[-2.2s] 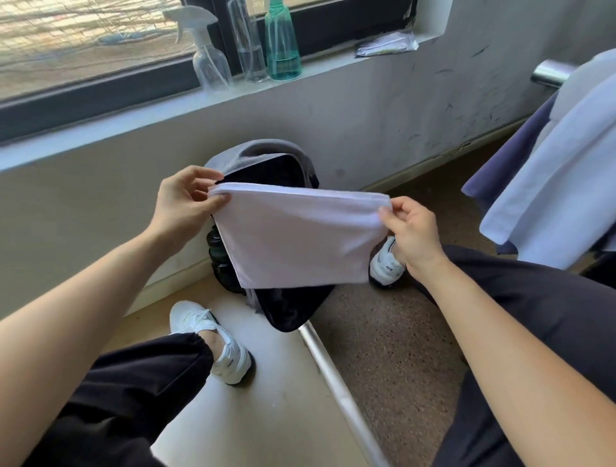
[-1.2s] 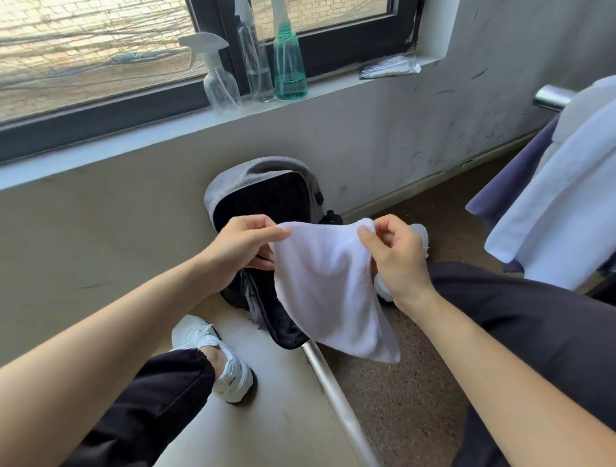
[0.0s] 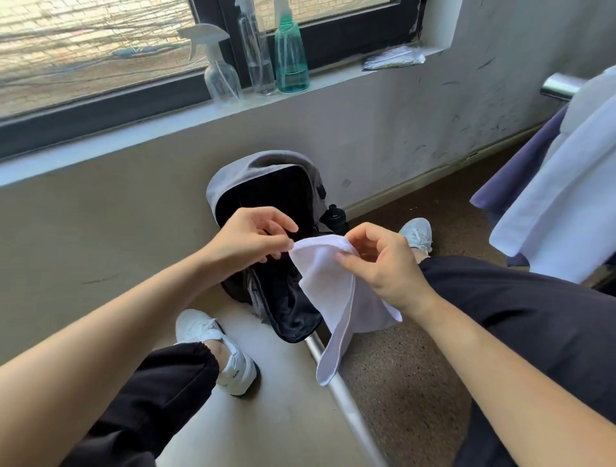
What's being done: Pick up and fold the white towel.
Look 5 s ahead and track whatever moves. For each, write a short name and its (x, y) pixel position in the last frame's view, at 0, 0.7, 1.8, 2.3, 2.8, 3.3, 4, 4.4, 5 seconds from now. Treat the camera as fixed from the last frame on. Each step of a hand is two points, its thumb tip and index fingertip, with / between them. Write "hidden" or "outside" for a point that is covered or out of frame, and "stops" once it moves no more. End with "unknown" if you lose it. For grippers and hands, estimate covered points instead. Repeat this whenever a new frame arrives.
white towel: (337, 294) (307, 275) (349, 264) (327, 266) (332, 279) (329, 297) (327, 269) (322, 289) (321, 299)
left hand: (294, 247)/(298, 232) (309, 247)/(297, 242) (295, 298)/(299, 285) (261, 234)/(263, 249) (299, 238)/(292, 245) (326, 254)/(316, 259) (298, 232)/(310, 249) (316, 251)/(320, 249) (330, 289)/(318, 263)
right hand: (336, 253)/(341, 249) (347, 257)/(344, 231) (405, 202)/(405, 220) (397, 239)/(402, 250) (362, 243)/(369, 255) (328, 261)/(337, 272) (350, 253)/(339, 245) (335, 256)/(339, 259) (333, 272)/(341, 279)

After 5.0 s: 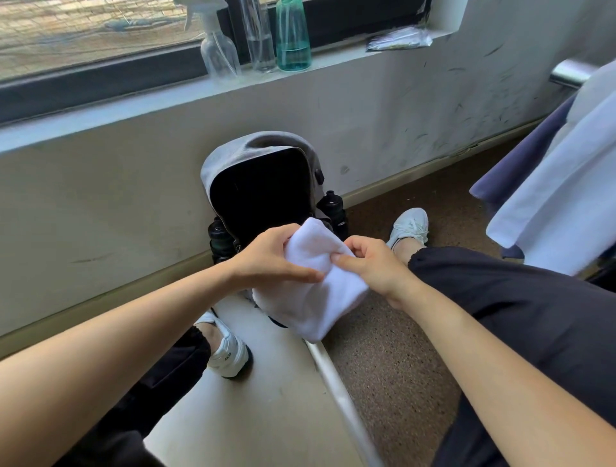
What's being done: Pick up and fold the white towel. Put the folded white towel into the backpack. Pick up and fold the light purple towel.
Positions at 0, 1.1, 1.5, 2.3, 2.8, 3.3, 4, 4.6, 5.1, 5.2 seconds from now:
white towel: (316, 284) (331, 268) (327, 273) (279, 255) (282, 215) (286, 238) (280, 235) stops
light purple towel: (564, 195) (564, 195) (564, 195) (564, 195) (564, 195) (564, 195) (564, 195) outside (606, 164) (588, 174)
gray towel: (592, 96) (592, 96) (592, 96) (592, 96) (592, 96) (592, 96) (592, 96) (592, 96) outside outside
left hand: (325, 274)/(314, 248) (302, 257)/(313, 246) (317, 258)/(320, 228) (284, 263)/(276, 251) (267, 242)/(272, 208) (284, 238)/(279, 234) (406, 216)/(406, 223) (553, 180)/(547, 192) (499, 210)/(486, 216) (518, 204)/(499, 192)
right hand: (329, 257)/(337, 265) (350, 216)/(338, 248) (342, 262)/(342, 248) (315, 247)/(320, 231) (320, 254)/(327, 256) (320, 249)/(323, 254) (478, 212)/(483, 204) (588, 185)/outside (553, 179)/(569, 167) (517, 194)/(534, 179)

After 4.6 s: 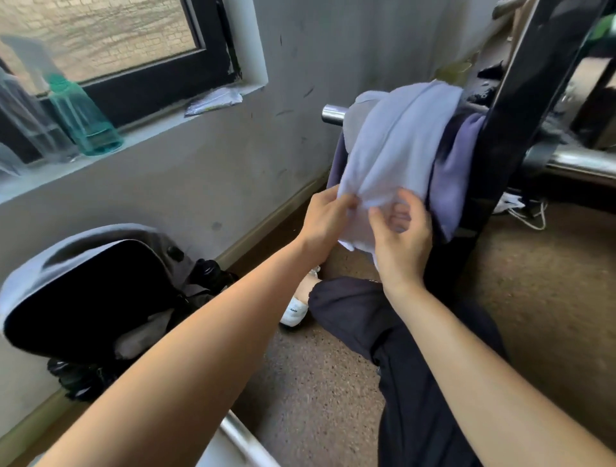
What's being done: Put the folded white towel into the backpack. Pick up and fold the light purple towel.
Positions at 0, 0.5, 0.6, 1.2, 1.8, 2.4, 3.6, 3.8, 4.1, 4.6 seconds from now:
light purple towel: (395, 159) (352, 201) (337, 215) (194, 309) (51, 443) outside (100, 396) (60, 399) (85, 405) (60, 421)
gray towel: (359, 117) (433, 127) (422, 136) (286, 268) (228, 387) outside stops
left hand: (354, 205)/(354, 217) (315, 249)/(315, 254) (324, 242)/(318, 227) (193, 318)/(208, 281) (68, 374)/(62, 372) (61, 394)/(54, 390) (35, 370)/(50, 375) (8, 351)/(12, 360) (39, 354)/(25, 363) (106, 344)/(107, 352)
right hand: (373, 205)/(395, 191) (350, 207)/(359, 191) (330, 227)/(336, 211) (239, 248)/(236, 273) (229, 344)/(241, 331) (203, 385)/(189, 382) (172, 328)/(170, 310) (158, 349)/(197, 331) (176, 344)/(203, 337) (133, 350)/(125, 297)

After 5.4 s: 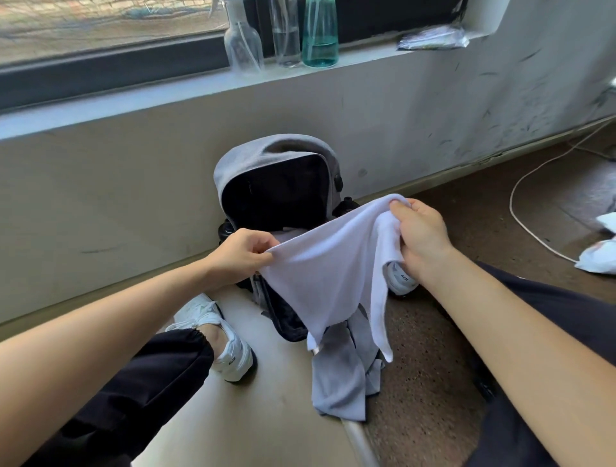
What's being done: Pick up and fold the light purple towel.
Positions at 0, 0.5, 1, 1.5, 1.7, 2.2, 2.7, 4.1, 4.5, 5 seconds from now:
light purple towel: (332, 265) (332, 262) (340, 276) (329, 273) (317, 275) (293, 275) (295, 262) (317, 237) (335, 264) (315, 285)
left hand: (272, 258)/(279, 261) (316, 233)/(322, 236) (342, 264)/(327, 239) (304, 245)/(293, 250) (271, 237)/(264, 241) (226, 225)/(223, 225) (216, 209)/(214, 209) (243, 176)/(237, 188) (312, 217)/(308, 225) (312, 220)/(314, 235)
right hand: (390, 205)/(386, 209) (363, 220)/(361, 212) (349, 227)/(350, 217) (355, 225)/(353, 225) (374, 228)/(370, 228) (380, 241)/(366, 236) (371, 233)/(353, 239) (387, 175)/(401, 197) (334, 208)/(336, 218) (308, 250)/(307, 222)

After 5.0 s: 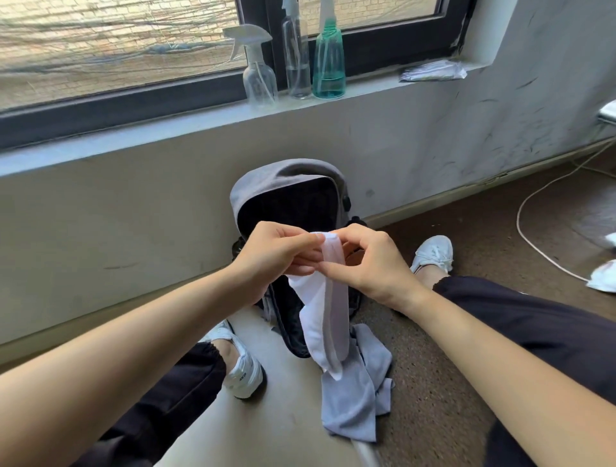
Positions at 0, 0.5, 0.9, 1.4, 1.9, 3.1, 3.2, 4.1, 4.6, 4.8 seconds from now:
light purple towel: (325, 299) (338, 295) (328, 284) (313, 287) (339, 279) (326, 275) (328, 278) (333, 261) (326, 279) (323, 283)
left hand: (322, 238)/(325, 252) (293, 295)/(303, 246) (283, 255)/(282, 254) (314, 253)/(311, 249) (318, 313)/(315, 300) (292, 228)/(284, 237) (304, 233)/(294, 242) (282, 220)/(294, 244) (320, 257)/(309, 256) (324, 261)/(300, 253)
right hand: (319, 265)/(318, 239) (334, 251)/(331, 249) (348, 241)/(345, 238) (321, 261)/(327, 249) (351, 226)/(357, 237) (361, 243)/(374, 261) (351, 245)/(367, 261) (355, 244)/(341, 236) (342, 246)/(340, 256) (341, 247)/(340, 260)

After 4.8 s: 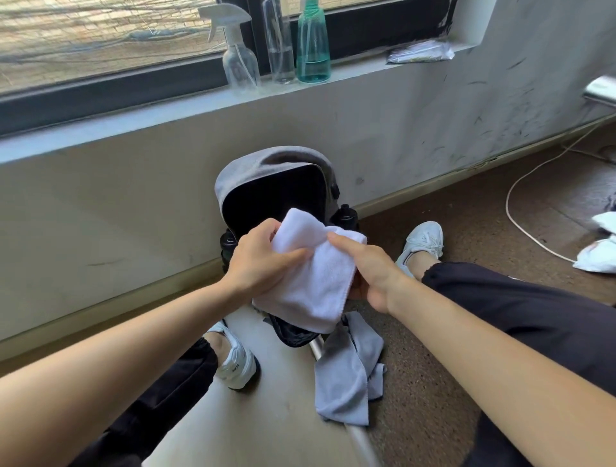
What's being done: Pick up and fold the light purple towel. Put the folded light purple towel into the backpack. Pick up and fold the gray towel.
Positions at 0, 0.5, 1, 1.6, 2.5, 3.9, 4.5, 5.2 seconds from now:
light purple towel: (310, 272) (320, 265) (331, 270) (321, 279) (281, 228) (275, 242) (275, 242) hidden
gray towel: (348, 371) (348, 371) (348, 371) (348, 371) (348, 371) (359, 356) (340, 327) (295, 274)
gray backpack: (277, 207) (277, 207) (277, 207) (277, 207) (283, 222) (281, 232) stops
left hand: (310, 250)/(286, 242) (304, 275)/(306, 224) (335, 300)/(337, 235) (333, 273)/(321, 236) (290, 252)/(296, 237) (325, 326)/(333, 309) (340, 287)/(324, 281) (301, 235)/(279, 245)
right hand: (327, 235)/(327, 249) (337, 234)/(325, 248) (327, 232)/(316, 255) (331, 237)/(322, 254) (339, 285)/(338, 278) (373, 339)/(371, 333) (369, 298)/(366, 292) (320, 164)/(323, 173)

